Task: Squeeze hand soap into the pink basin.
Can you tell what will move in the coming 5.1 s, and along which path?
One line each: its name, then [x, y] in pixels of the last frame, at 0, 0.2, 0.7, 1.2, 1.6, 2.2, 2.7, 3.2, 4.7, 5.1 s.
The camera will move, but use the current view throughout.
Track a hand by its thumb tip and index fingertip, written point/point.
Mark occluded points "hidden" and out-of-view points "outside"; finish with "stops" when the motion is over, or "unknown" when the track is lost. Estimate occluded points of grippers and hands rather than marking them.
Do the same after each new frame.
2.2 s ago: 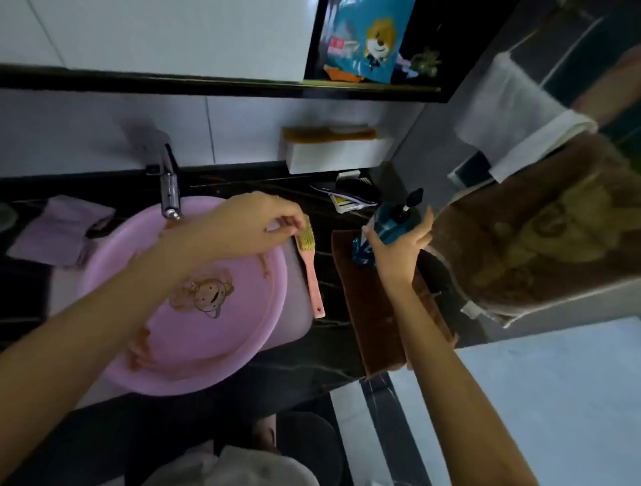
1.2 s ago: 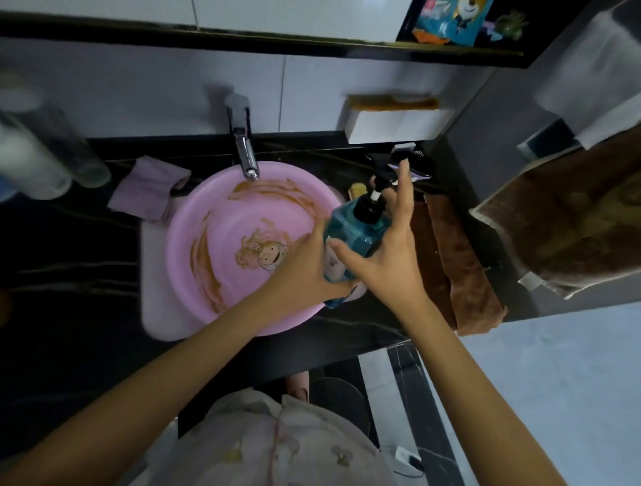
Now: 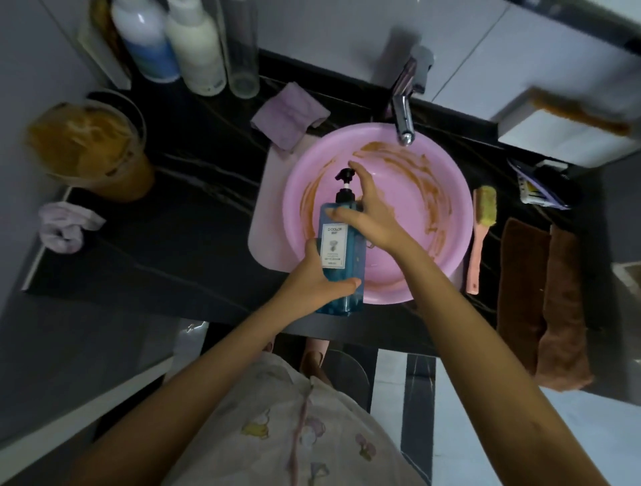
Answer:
blue pump soap bottle: [342, 253] [335, 247] [326, 242] [333, 279] [365, 307] [483, 316] [586, 309] [633, 263] [527, 268] [530, 291]
pink plastic basin: [379, 211] [379, 211] [379, 211] [379, 211] [379, 211] [371, 213] [415, 160] [426, 144] [403, 171] [402, 170]
left hand: [358, 280]/[333, 236] [355, 268]/[322, 230] [343, 253]/[313, 227] [355, 286]/[315, 266] [352, 294]/[342, 295] [365, 305]/[378, 289] [463, 115]/[453, 112] [407, 52]/[403, 80] [334, 150]/[342, 155] [330, 149]/[337, 153]
right hand: [330, 213]/[347, 165] [321, 206]/[328, 168] [314, 201]/[315, 180] [314, 238]/[314, 223] [341, 258]/[335, 229] [503, 273]/[569, 216] [630, 257]/outside outside [528, 215]/[563, 150] [526, 237]/[553, 183]

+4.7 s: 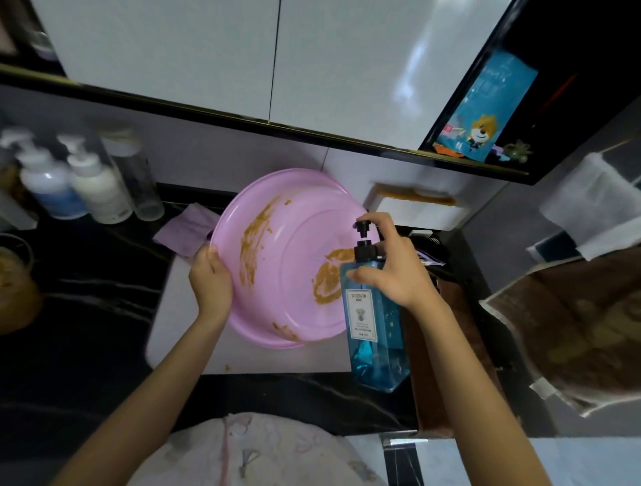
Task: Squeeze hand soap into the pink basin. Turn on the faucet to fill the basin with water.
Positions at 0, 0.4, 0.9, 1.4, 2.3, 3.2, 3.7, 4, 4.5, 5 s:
blue pump soap bottle: [373, 319] [379, 338] [415, 287] [425, 301] [443, 285] stops
pink plastic basin: [292, 258] [293, 257] [289, 258] [318, 266] [304, 302] [267, 299] [268, 307] stops
pink-handled scrub brush: [375, 298] [375, 298] [375, 298] [375, 298] [375, 298] [375, 298] [377, 287] stops
left hand: [206, 250]/[219, 253] [202, 250]/[215, 252] [205, 252]/[215, 253] [280, 256]/[280, 258] [298, 274]/[304, 275] [259, 413]/[266, 352] [277, 192]/[283, 215] [284, 192]/[290, 200] [283, 191]/[291, 201] [257, 251]/[257, 247]
right hand: [349, 275]/[356, 225] [355, 293]/[357, 248] [413, 264]/[457, 222] [437, 264]/[478, 222] [408, 260]/[389, 288] [343, 321]/[343, 337] [344, 288]/[353, 278] [346, 285]/[352, 275] [341, 279]/[346, 268] [346, 297]/[357, 283]

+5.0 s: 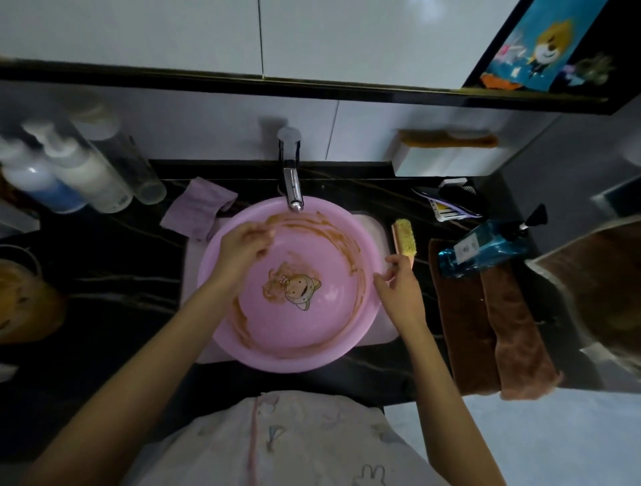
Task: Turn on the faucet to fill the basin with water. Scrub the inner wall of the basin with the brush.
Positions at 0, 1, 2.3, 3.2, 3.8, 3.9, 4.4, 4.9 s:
pink plastic basin: [291, 284] [274, 276] [276, 284] [277, 282] [281, 280] [282, 279] [265, 269] [246, 281]
pink-handled scrub brush: [406, 253] [382, 275] [287, 304] [351, 275] [367, 326] [369, 325] [352, 302] [336, 314]
left hand: [273, 235]/[271, 232] [210, 268]/[204, 264] [215, 265]/[195, 260] [212, 318]/[215, 307] [224, 313]/[209, 303] [228, 324]/[212, 299] [207, 231]/[205, 204] [166, 272]/[147, 209]
right hand: [375, 273]/[386, 256] [380, 268]/[374, 252] [289, 308]/[288, 298] [358, 273]/[362, 275] [355, 308]/[351, 316] [356, 305]/[350, 306] [337, 283]/[332, 285] [326, 300]/[324, 309]

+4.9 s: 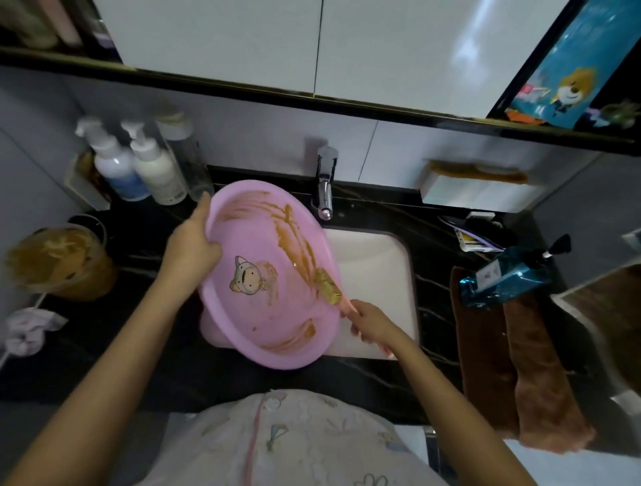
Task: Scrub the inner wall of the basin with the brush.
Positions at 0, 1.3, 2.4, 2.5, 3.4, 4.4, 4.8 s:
pink plastic basin: [270, 274] [282, 262] stops
pink-handled scrub brush: [350, 309] [330, 289] [330, 282] [340, 265] [328, 299] [326, 293] [326, 306]
left hand: [207, 244]/[202, 190] [227, 226]/[231, 176] [232, 230]/[234, 176] [235, 231]/[237, 177] [236, 227]/[239, 174] stops
right hand: [342, 303]/[339, 313] [334, 287]/[331, 281] [329, 288]/[330, 280] [339, 264]/[336, 259] [330, 294]/[328, 290] [333, 293]/[328, 287] [341, 309]/[323, 304]

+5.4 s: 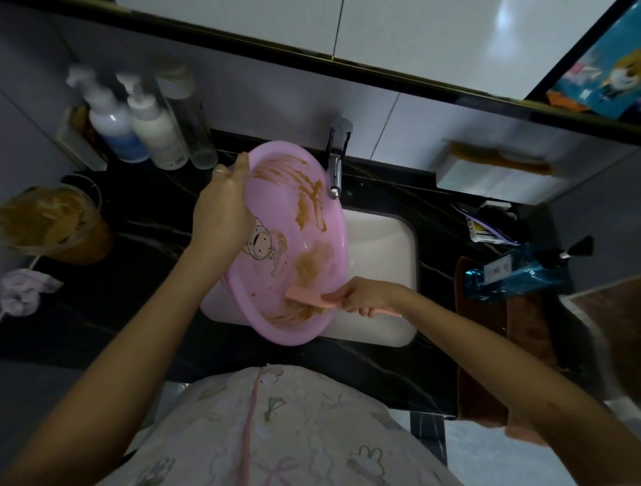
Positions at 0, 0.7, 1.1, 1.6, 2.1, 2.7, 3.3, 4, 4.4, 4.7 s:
pink-handled scrub brush: [334, 303] [325, 303] [329, 287] [323, 324] [347, 236] [343, 221] [340, 219] [339, 219] [325, 280] [330, 291]
left hand: [233, 203]/[239, 146] [229, 204]/[236, 148] [231, 204]/[236, 150] [219, 207]/[223, 158] [225, 206]/[235, 153] [234, 200]/[243, 147] [244, 194]/[254, 140] [241, 193]/[251, 140] [236, 194]/[248, 139] [231, 197]/[241, 143]
right hand: [341, 306]/[324, 301] [333, 300]/[327, 304] [340, 295]/[337, 296] [325, 319]/[322, 327] [348, 237]/[332, 226] [341, 224]/[329, 217] [338, 222]/[335, 217] [338, 222]/[331, 211] [333, 282]/[328, 280] [344, 292]/[322, 285]

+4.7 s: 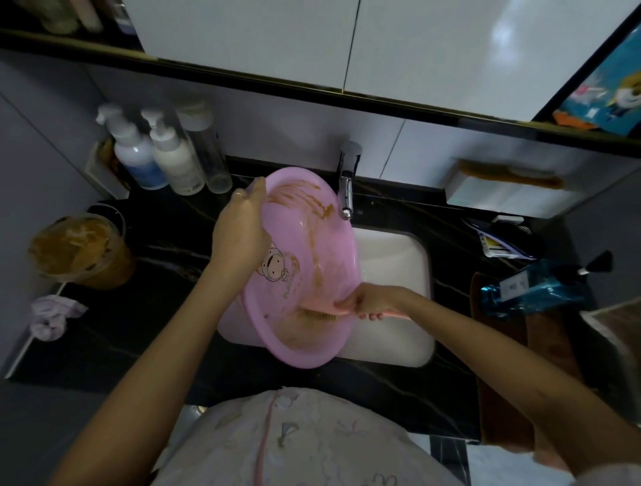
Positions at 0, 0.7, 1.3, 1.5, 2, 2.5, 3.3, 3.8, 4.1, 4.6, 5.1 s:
pink plastic basin: [301, 267] [294, 278] [285, 268] [284, 269] [285, 268] [285, 265] [287, 266] [286, 267] [285, 265] [287, 271] [287, 276]
pink-handled scrub brush: [345, 310] [355, 271] [344, 259] [348, 226] [348, 253] [351, 246] [350, 234] [361, 221] [362, 260] [345, 312] [338, 239]
left hand: [249, 221]/[258, 170] [240, 226]/[253, 189] [250, 192]/[271, 163] [252, 192]/[272, 163] [258, 188]/[277, 159] [260, 188]/[276, 166] [264, 188]/[280, 165] [256, 188]/[275, 166] [255, 188]/[276, 163] [251, 196]/[269, 172] [248, 202]/[267, 172]
right hand: [359, 310]/[337, 303] [347, 268]/[357, 268] [336, 256]/[346, 256] [354, 227]/[334, 220] [351, 250]/[343, 250] [355, 244]/[345, 243] [353, 234]/[349, 232] [374, 218]/[344, 211] [371, 261]/[363, 263] [363, 311]/[337, 314] [331, 238]/[340, 234]

